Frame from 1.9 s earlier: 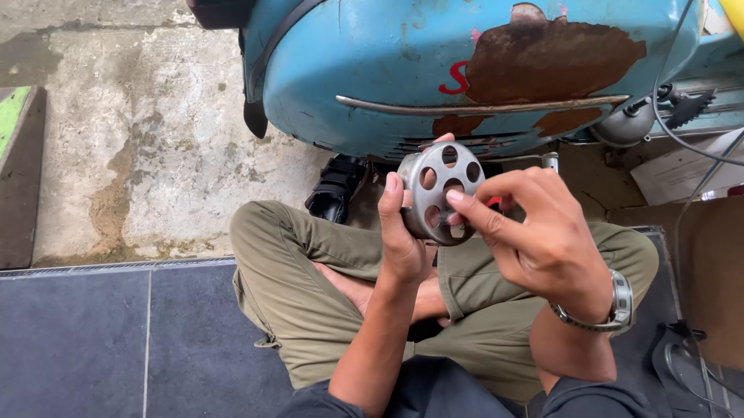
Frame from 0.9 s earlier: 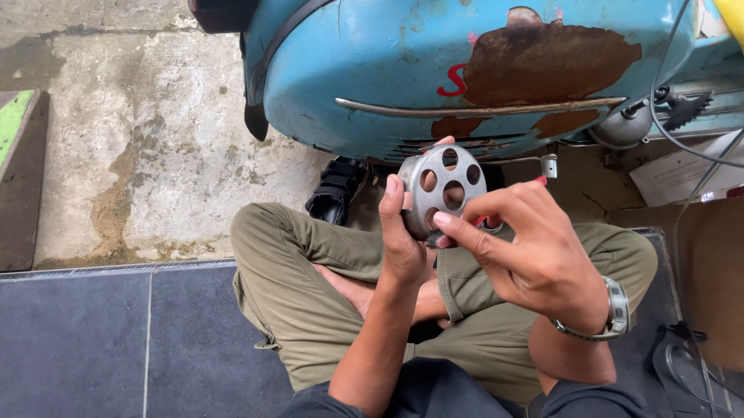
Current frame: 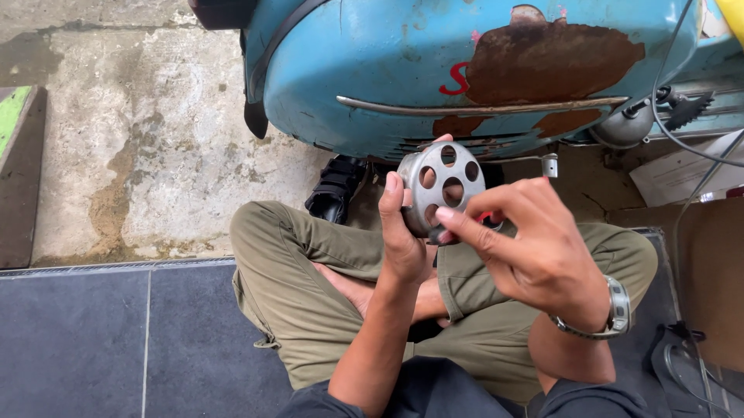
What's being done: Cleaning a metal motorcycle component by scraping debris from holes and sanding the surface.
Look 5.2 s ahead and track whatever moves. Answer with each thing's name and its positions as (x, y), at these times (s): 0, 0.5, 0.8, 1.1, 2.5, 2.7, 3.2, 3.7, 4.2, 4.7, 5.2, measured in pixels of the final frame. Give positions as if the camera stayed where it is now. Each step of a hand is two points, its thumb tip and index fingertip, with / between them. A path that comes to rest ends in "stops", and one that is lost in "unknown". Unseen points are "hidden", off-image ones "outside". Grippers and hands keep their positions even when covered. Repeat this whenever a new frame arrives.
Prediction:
round metal clutch housing with holes: (443, 192) (443, 191) (441, 188) (436, 188) (414, 189) (414, 189) (418, 195) (410, 196) stops
small red-handled brush: (489, 216) (492, 213) (487, 218) (488, 219) (508, 199) (504, 205) (502, 210) (523, 214) (519, 220) (512, 220) (507, 212)
left hand: (390, 176)/(443, 141) (390, 177)/(444, 142) (387, 178)/(443, 141) (379, 178)/(436, 140) (349, 182)/(415, 132) (348, 183)/(414, 133) (357, 196)/(410, 130) (349, 204)/(399, 129) (349, 210)/(401, 133) (357, 210)/(404, 132) (349, 207)/(403, 132)
right hand: (473, 238)/(442, 216) (474, 232)/(446, 213) (474, 235)/(444, 215) (476, 237)/(444, 216) (493, 220)/(462, 200) (481, 227)/(453, 206) (477, 225)/(448, 204) (484, 227)/(462, 203) (479, 231)/(457, 210) (469, 230)/(447, 209) (477, 230)/(452, 210)

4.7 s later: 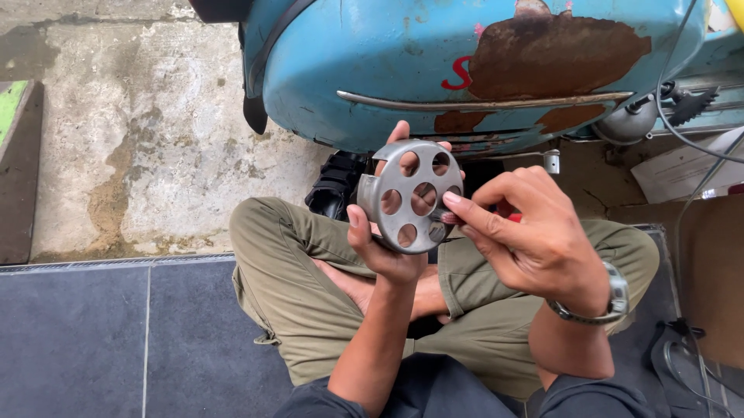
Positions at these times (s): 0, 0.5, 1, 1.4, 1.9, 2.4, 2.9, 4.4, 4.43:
round metal clutch housing with holes: (414, 196) (411, 196) (409, 195) (413, 195) (417, 196) (427, 200) stops
small red-handled brush: (510, 217) (505, 209) (512, 192) (510, 203) (518, 183) (523, 181) (512, 187) (523, 169) (525, 168)
left hand: (355, 207)/(402, 129) (347, 203)/(401, 128) (342, 191)/(406, 125) (345, 190)/(412, 127) (349, 189)/(419, 127) (362, 192)/(433, 129) (369, 195)/(432, 131) stops
right hand: (467, 227)/(445, 206) (475, 227)/(450, 207) (489, 212)/(465, 191) (479, 225)/(457, 203) (490, 195)/(473, 174) (502, 198)/(479, 177) (489, 211)/(462, 190) (500, 190)/(478, 168) (501, 190)/(478, 168)

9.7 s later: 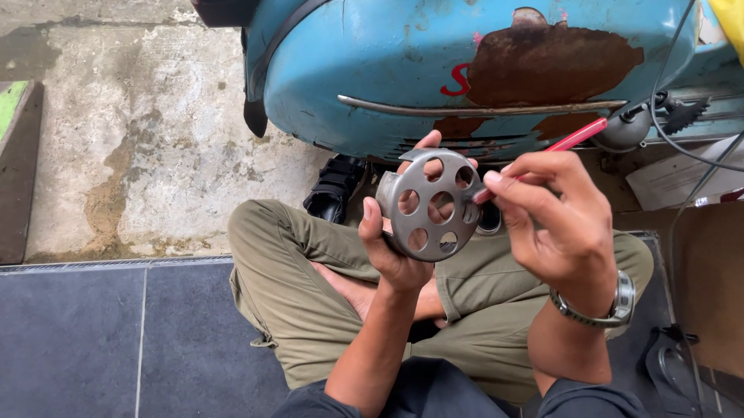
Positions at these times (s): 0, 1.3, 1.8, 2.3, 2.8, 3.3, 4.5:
round metal clutch housing with holes: (431, 204) (433, 204) (432, 204) (432, 207) (432, 205) (432, 202) (434, 168)
small red-handled brush: (535, 163) (527, 167) (527, 168) (532, 168) (534, 162) (533, 161) (531, 142)
left hand: (368, 198)/(431, 137) (371, 198)/(434, 138) (370, 197)/(434, 139) (369, 201)/(435, 139) (369, 199)/(435, 138) (367, 194)/(434, 136) (362, 159)/(431, 93)
right hand: (497, 191)/(490, 181) (491, 205)/(480, 187) (490, 208)/(481, 192) (494, 203)/(483, 191) (499, 193)/(492, 181) (495, 192)/(488, 180) (492, 172)/(487, 153)

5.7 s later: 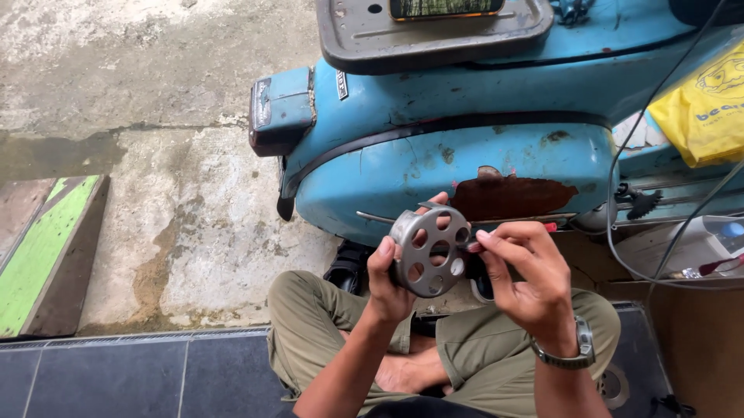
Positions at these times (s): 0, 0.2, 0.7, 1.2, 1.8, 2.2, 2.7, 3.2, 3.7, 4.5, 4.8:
round metal clutch housing with holes: (431, 251) (427, 252) (425, 267) (429, 295) (414, 306) (417, 305) (417, 303) (414, 305) (420, 309) (422, 318) (424, 323)
small red-handled brush: (510, 238) (507, 244) (502, 273) (498, 311) (488, 325) (493, 320) (491, 327) (490, 320) (489, 317) (470, 308) (469, 303)
left hand: (378, 237)/(430, 193) (377, 240)/(430, 194) (376, 252)/(431, 211) (388, 277)/(447, 262) (378, 268)/(431, 263) (377, 264)/(431, 262) (375, 277)/(434, 252) (371, 279)/(436, 253) (375, 281)/(436, 258) (385, 313)/(434, 268) (391, 335)/(439, 273)
right hand: (480, 245)/(474, 233) (474, 255)/(467, 247) (469, 275)/(462, 262) (467, 310)/(463, 296) (453, 323)/(446, 312) (465, 316)/(456, 306) (460, 325)/(451, 316) (462, 319)/(457, 307) (465, 311)/(462, 298) (463, 308)/(462, 296) (461, 302)/(460, 292)

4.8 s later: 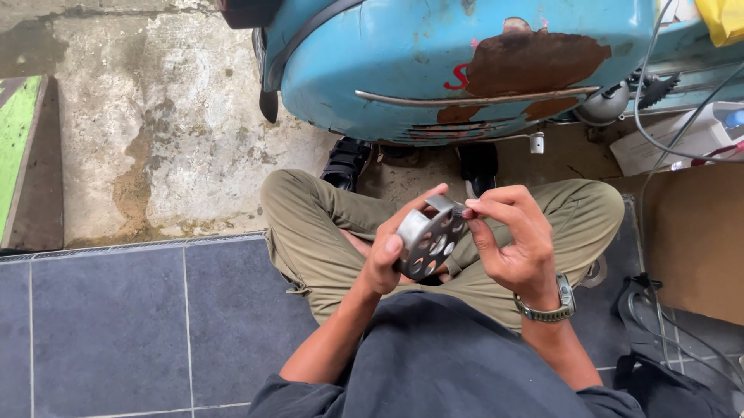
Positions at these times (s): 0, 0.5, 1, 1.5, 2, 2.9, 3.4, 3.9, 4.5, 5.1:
small red-handled brush: (477, 214) (466, 209) (471, 202) (476, 205) (469, 197) (463, 191) (460, 189) (464, 187) (460, 193) (462, 198)
left hand: (396, 249)/(443, 186) (393, 252)/(428, 182) (395, 253)/(430, 183) (412, 256)/(441, 184) (418, 265)/(443, 187) (422, 254)/(436, 180) (422, 245)/(434, 179) (418, 255)/(434, 181) stops
right hand: (467, 213)/(467, 203) (457, 210)/(453, 200) (460, 206)/(457, 193) (462, 205)/(459, 194) (467, 197)/(465, 188) (461, 198)/(458, 191) (451, 212)/(448, 208) (462, 193)/(456, 187) (458, 209)/(453, 203) (463, 197)/(457, 188)

